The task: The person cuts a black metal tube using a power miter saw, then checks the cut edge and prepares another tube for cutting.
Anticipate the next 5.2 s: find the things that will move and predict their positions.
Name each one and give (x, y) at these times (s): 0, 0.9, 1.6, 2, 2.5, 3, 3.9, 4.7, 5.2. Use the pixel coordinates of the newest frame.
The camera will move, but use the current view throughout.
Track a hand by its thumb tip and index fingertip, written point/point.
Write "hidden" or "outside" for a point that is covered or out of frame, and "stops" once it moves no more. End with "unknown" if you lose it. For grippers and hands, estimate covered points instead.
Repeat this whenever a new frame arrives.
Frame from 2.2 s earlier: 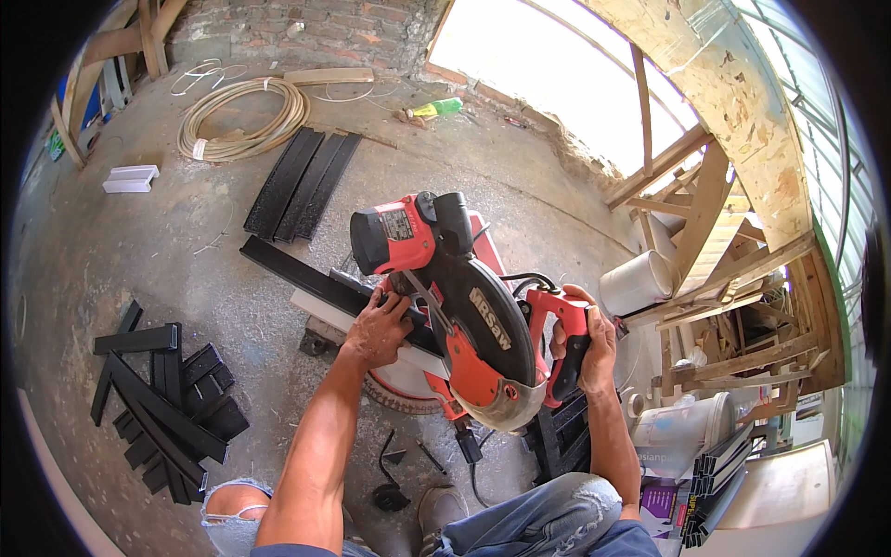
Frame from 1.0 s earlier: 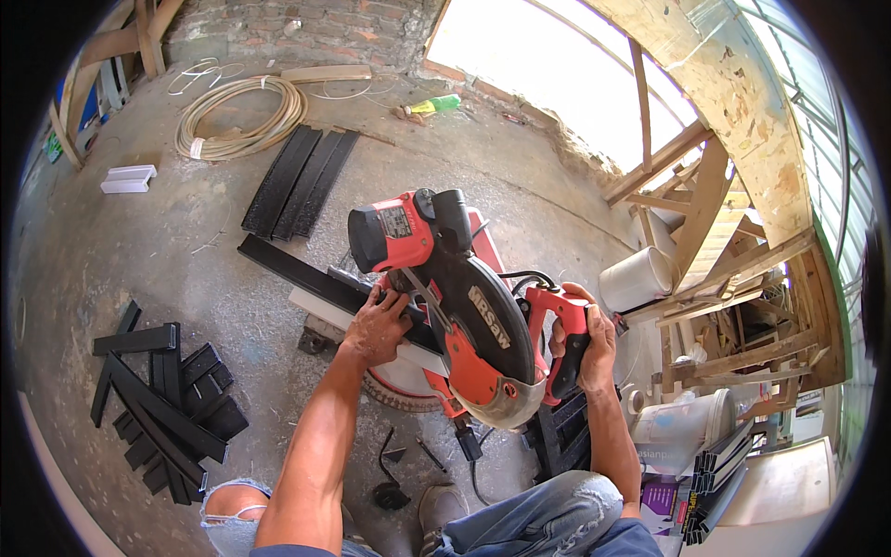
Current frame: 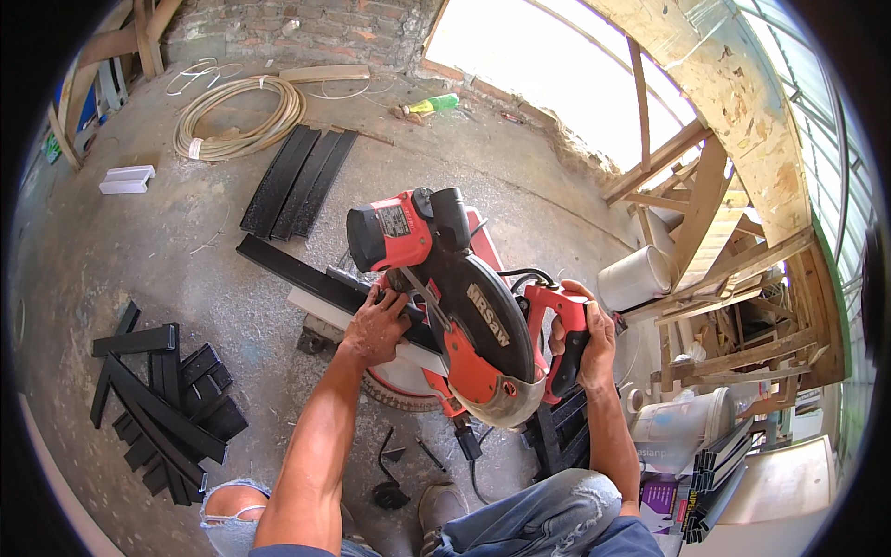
red and black miter saw head: (468, 311) (467, 312) (467, 303) (467, 301) (467, 293) stops
right hand: (596, 300)/(565, 283) (595, 303)/(564, 286) (597, 290)/(564, 275) (598, 285)/(564, 272) (597, 270)/(562, 261) stops

